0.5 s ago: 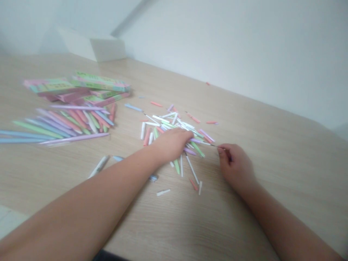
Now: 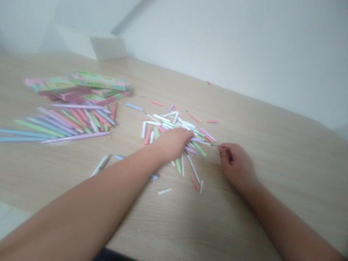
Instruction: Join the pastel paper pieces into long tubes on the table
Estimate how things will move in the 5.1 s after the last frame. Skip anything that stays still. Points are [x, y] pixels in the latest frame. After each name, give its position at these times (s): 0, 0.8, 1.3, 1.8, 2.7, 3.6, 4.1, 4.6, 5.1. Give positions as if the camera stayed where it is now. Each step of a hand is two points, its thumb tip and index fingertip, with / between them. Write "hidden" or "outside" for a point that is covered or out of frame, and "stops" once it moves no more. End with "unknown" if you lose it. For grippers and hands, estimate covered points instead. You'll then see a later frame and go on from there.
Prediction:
purple pen tip section: [230, 155] [229, 155] [229, 154] [228, 155] [228, 155] [226, 154] [233, 146] [225, 146] [225, 146]
right hand: [220, 149]/[218, 149] [219, 150]/[217, 150] [220, 149]/[218, 149] [218, 150]/[216, 150] [218, 151]/[216, 151] [217, 150]/[215, 148] [228, 147]/[224, 139] [233, 143]/[230, 143] [233, 143]/[232, 142]

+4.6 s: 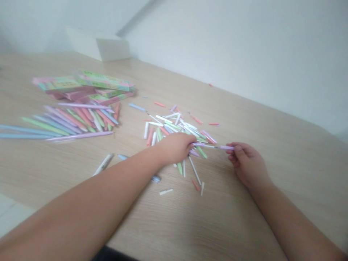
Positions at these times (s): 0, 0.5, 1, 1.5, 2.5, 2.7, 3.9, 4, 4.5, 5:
purple pen barrel with refill: [198, 144] [197, 144] [197, 145] [201, 148] [203, 150] [200, 150] [201, 152] [200, 152] [201, 153] [201, 136]
purple pen tip section: [227, 148] [227, 149] [223, 150] [219, 152] [220, 155] [218, 155] [214, 157] [215, 156] [217, 159] [213, 152]
left hand: [192, 145]/[191, 149] [192, 145]/[191, 149] [191, 146]/[190, 149] [196, 149]/[194, 151] [198, 152]/[199, 154] [201, 152]/[204, 152] [209, 157]/[203, 154] [207, 156]/[200, 155] [208, 157]/[199, 156] [207, 141]/[204, 136]
right hand: [234, 146]/[231, 145] [234, 146]/[233, 144] [225, 151]/[225, 149] [217, 155]/[217, 151] [218, 158]/[217, 152] [217, 158]/[215, 156] [215, 160]/[213, 168] [215, 159]/[211, 160] [214, 163]/[213, 156] [215, 158]/[211, 163]

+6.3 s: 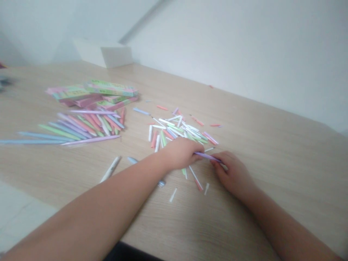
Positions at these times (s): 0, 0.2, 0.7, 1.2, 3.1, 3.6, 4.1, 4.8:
purple pen barrel with refill: [202, 154] [204, 157] [208, 159] [208, 153] [130, 117] stops
purple pen tip section: [217, 161] [213, 161] [214, 161] [223, 158] [138, 121] [142, 128] stops
left hand: [199, 157]/[199, 157] [203, 158]/[201, 160] [207, 161]/[204, 161] [209, 155]/[208, 154] unknown
right hand: [213, 161]/[208, 158] [214, 162]/[209, 162] [215, 162]/[211, 165] [213, 157]/[216, 152] [136, 122]/[142, 123] [165, 114]/[167, 108] [218, 118]/[219, 117] [158, 104]/[158, 97]

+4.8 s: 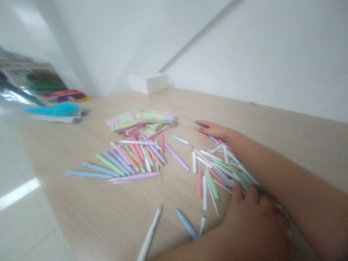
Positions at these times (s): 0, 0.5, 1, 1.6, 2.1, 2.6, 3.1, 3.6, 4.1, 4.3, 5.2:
left hand: [296, 242]/[280, 220] [289, 237]/[277, 209] [291, 238]/[273, 215] [290, 242]/[281, 234] [287, 245]/[279, 233] [271, 230]/[267, 212] [256, 219]/[260, 217] [250, 210]/[255, 211] [251, 210]/[253, 209] [256, 213]/[256, 209] [273, 232]/[279, 236]
right hand: [197, 130]/[195, 121] [187, 132]/[183, 133] [193, 139]/[190, 140] [217, 157]/[214, 158] [278, 180]/[272, 180] [340, 253]/[323, 240] [291, 210]/[282, 204] [299, 228]/[285, 219] [280, 201]/[270, 198] [284, 202]/[277, 202] [333, 260]/[305, 230]

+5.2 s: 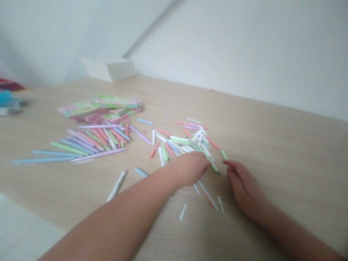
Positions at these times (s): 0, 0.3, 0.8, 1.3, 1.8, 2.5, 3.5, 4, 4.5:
light blue pen: [143, 173] [143, 173] [143, 173] [143, 173] [143, 173] [143, 173] [143, 173] [142, 159] [277, 144]
thin white pen refill: hidden [231, 167] [221, 174] [221, 172] [223, 176] [222, 173] hidden hidden [207, 166]
left hand: [205, 168]/[210, 170] [202, 165]/[208, 167] [211, 165]/[215, 168] [213, 165]/[215, 169] [219, 172]/[222, 175] [223, 178]/[236, 172] unknown
right hand: [230, 172]/[222, 163] [229, 169]/[222, 160] [218, 177]/[220, 186] [218, 177]/[223, 188] [220, 178]/[214, 166] [229, 171]/[235, 176] [146, 169]/[153, 169] [154, 161]/[157, 162] [251, 139]/[268, 158]

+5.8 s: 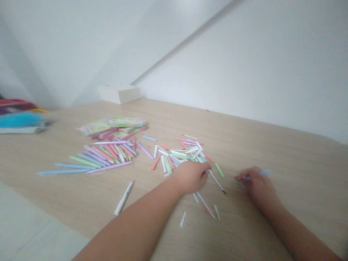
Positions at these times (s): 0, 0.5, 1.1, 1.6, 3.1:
light blue pen: [256, 176] [242, 169] [163, 161] [166, 168] [166, 168]
left hand: [206, 174]/[209, 171] [218, 196]/[219, 194] [234, 204]/[239, 205] [227, 192]/[231, 186] [200, 163]/[205, 158]
right hand: [249, 167]/[246, 178] [234, 167]/[234, 175] [173, 160]/[167, 153] [199, 168]/[199, 170] [208, 164]/[206, 163]

